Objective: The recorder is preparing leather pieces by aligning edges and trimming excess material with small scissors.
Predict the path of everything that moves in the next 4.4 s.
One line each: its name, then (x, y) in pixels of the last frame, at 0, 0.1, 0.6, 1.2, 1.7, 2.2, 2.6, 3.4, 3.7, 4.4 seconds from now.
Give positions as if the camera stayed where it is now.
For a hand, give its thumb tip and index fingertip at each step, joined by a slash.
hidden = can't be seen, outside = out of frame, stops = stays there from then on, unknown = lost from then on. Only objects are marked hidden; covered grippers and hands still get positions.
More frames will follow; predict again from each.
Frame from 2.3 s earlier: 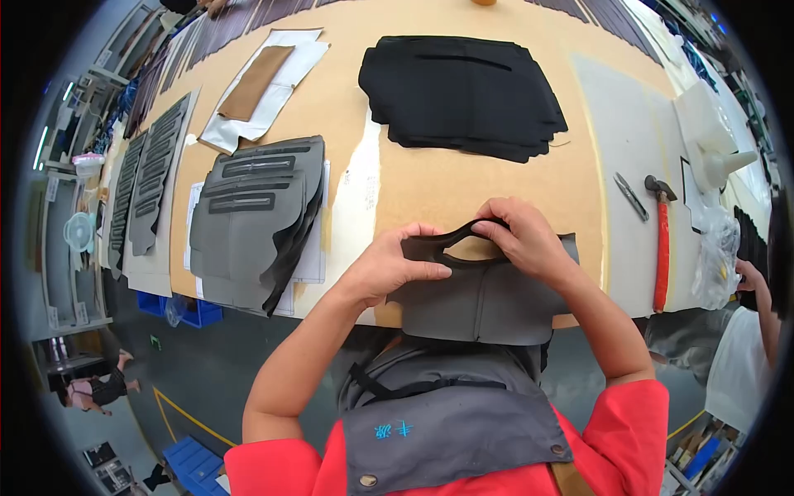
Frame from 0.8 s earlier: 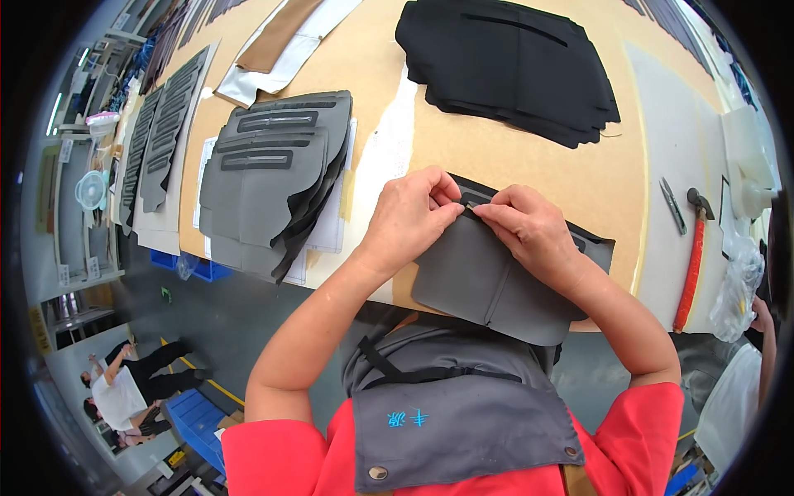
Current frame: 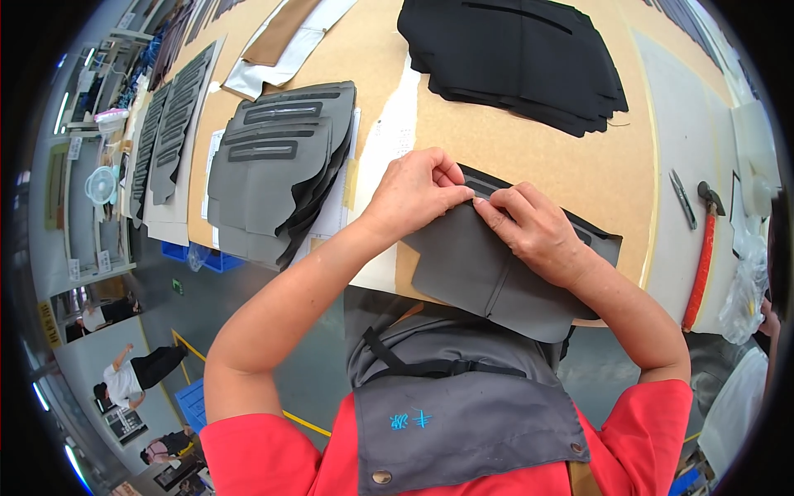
left hand: (466, 192)/(452, 185) (466, 192)/(451, 185) (461, 194)/(449, 189) (451, 190)/(438, 182) (447, 195)/(444, 182) (445, 215)/(459, 193) (443, 225)/(463, 196) (457, 239)/(481, 209) (462, 244)/(486, 213) (468, 253)/(489, 218)
right hand: (503, 225)/(480, 200) (504, 226)/(480, 199) (502, 223)/(486, 198) (488, 216)/(470, 192) (491, 216)/(473, 192) (496, 213)/(485, 195) (510, 224)/(487, 206) (520, 236)/(496, 214) (518, 233)/(508, 213) (525, 239)/(519, 224)

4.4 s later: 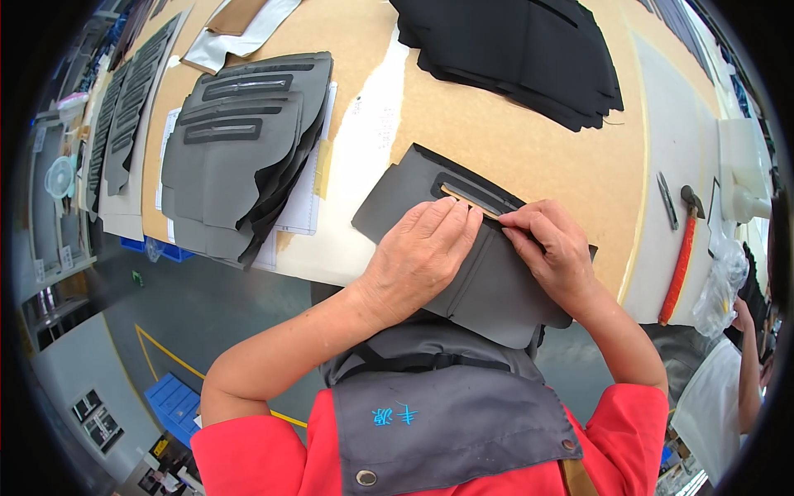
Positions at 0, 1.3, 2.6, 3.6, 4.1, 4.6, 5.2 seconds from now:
gray leather panel with slot: (478, 254) (472, 260) (471, 259) (464, 259) (455, 251) stops
left hand: (451, 246)/(477, 209) (457, 258)/(488, 227) (457, 263)/(491, 233) (451, 258)/(492, 229) (449, 249)/(488, 220) (460, 266)/(492, 232) (468, 274)/(500, 241)
right hand: (511, 232)/(507, 217) (522, 261)/(505, 233) (522, 259)/(510, 232) (528, 258)/(511, 237) (524, 255)/(514, 232) (525, 262)/(514, 237) (530, 266)/(521, 246)

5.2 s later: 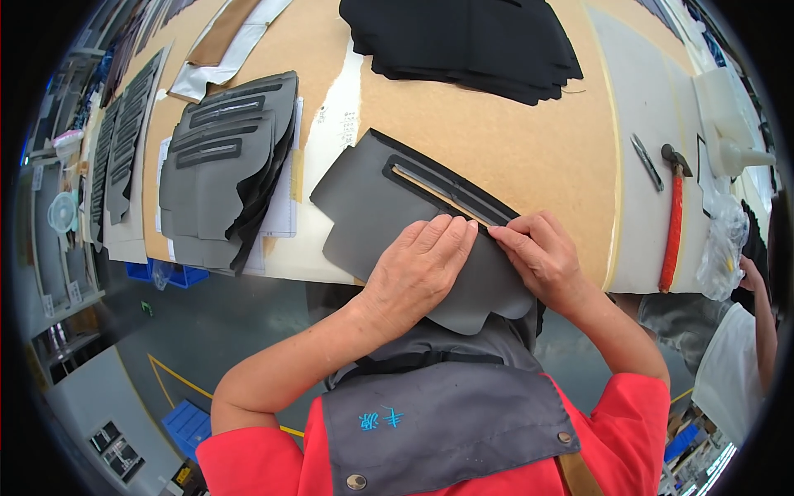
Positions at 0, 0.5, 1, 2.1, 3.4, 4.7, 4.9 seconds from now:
left hand: (447, 262)/(473, 225) (452, 265)/(477, 227) (453, 267)/(480, 230) (453, 271)/(490, 238) (450, 272)/(486, 239) (447, 271)/(481, 239) (443, 271)/(477, 242)
right hand: (509, 247)/(495, 226) (512, 246)/(511, 233) (510, 250)/(505, 237) (520, 256)/(510, 242) (530, 286)/(510, 250) (526, 282)/(505, 249) (522, 271)/(504, 246)

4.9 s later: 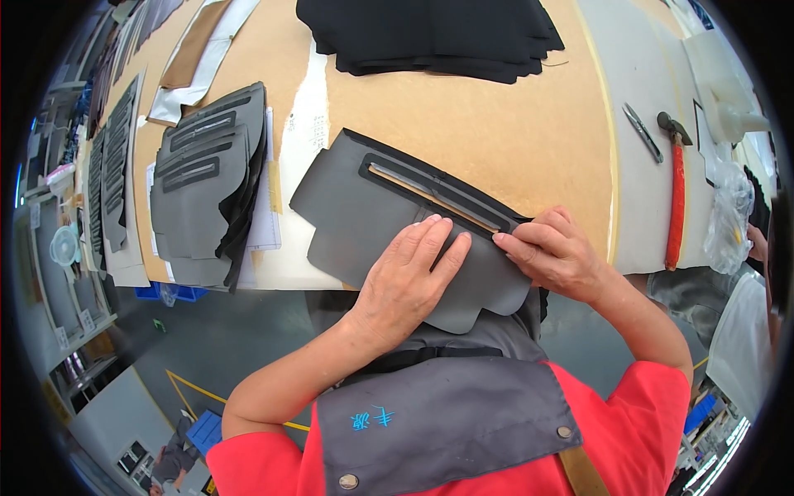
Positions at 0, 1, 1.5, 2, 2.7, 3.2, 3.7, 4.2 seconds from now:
gray leather panel with slot: (416, 236) (418, 233) (411, 226) (402, 220) (474, 148) (479, 159) stops
left hand: (434, 266)/(465, 233) (391, 247)/(442, 211) (379, 244)/(440, 216) (388, 238)/(439, 222) (362, 199)/(370, 181) (388, 201)/(381, 185) (392, 198)/(382, 185) (394, 194)/(385, 185)
right hand: (519, 258)/(495, 236) (526, 224)/(514, 200) (506, 232)/(494, 214) (468, 202)/(454, 183) (486, 192)/(483, 179) (440, 203)/(447, 198) (431, 207)/(428, 198) (445, 219)/(418, 199)

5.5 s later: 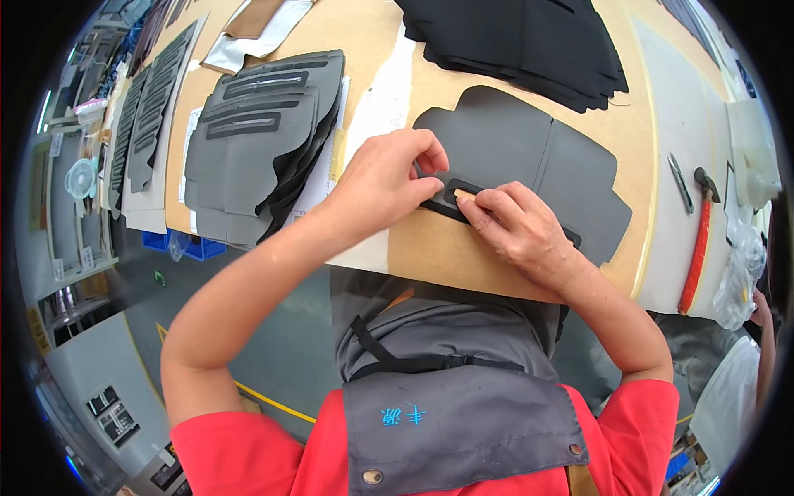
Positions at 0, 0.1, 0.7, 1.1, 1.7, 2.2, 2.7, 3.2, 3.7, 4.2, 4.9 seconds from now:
gray leather panel with slot: (531, 176) (530, 175) (526, 174) (515, 171) (514, 172) stops
left hand: (437, 187)/(434, 172) (434, 201)/(444, 178) (428, 229)/(454, 198) (423, 241)/(453, 199) (454, 252)/(470, 209) (454, 252)/(476, 213) (457, 257)/(483, 218) (466, 263)/(493, 225) (466, 267)/(494, 230) (467, 269)/(496, 233) (466, 273)/(498, 239)
right hand: (482, 219)/(468, 198) (483, 220)/(469, 197) (503, 233)/(483, 205) (508, 231)/(492, 205) (511, 225)/(499, 208) (515, 232)/(505, 213) (518, 236)/(518, 223) (524, 247)/(509, 226) (530, 257)/(514, 231) (531, 255)/(515, 230) (532, 263)/(519, 236)

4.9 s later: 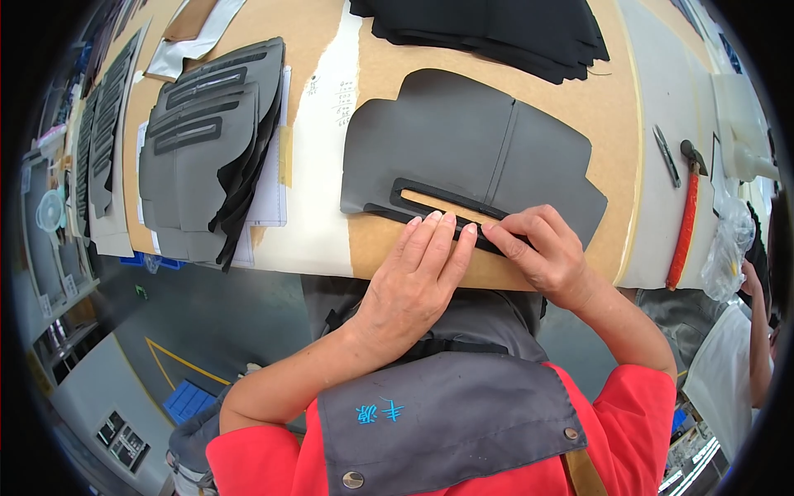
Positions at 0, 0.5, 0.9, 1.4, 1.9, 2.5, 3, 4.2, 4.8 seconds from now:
left hand: (440, 264)/(471, 227) (439, 264)/(474, 227) (427, 261)/(468, 223) (422, 258)/(468, 220) (429, 258)/(475, 223) (457, 267)/(488, 231) (470, 273)/(501, 239) (481, 281)/(514, 247) (411, 251)/(440, 217)
right hand: (510, 248)/(494, 222) (516, 248)/(498, 221) (508, 250)/(490, 223) (513, 246)/(498, 221) (519, 249)/(502, 229) (526, 250)/(513, 230) (533, 256)/(521, 236) (545, 269)/(534, 249) (491, 253)/(481, 228)

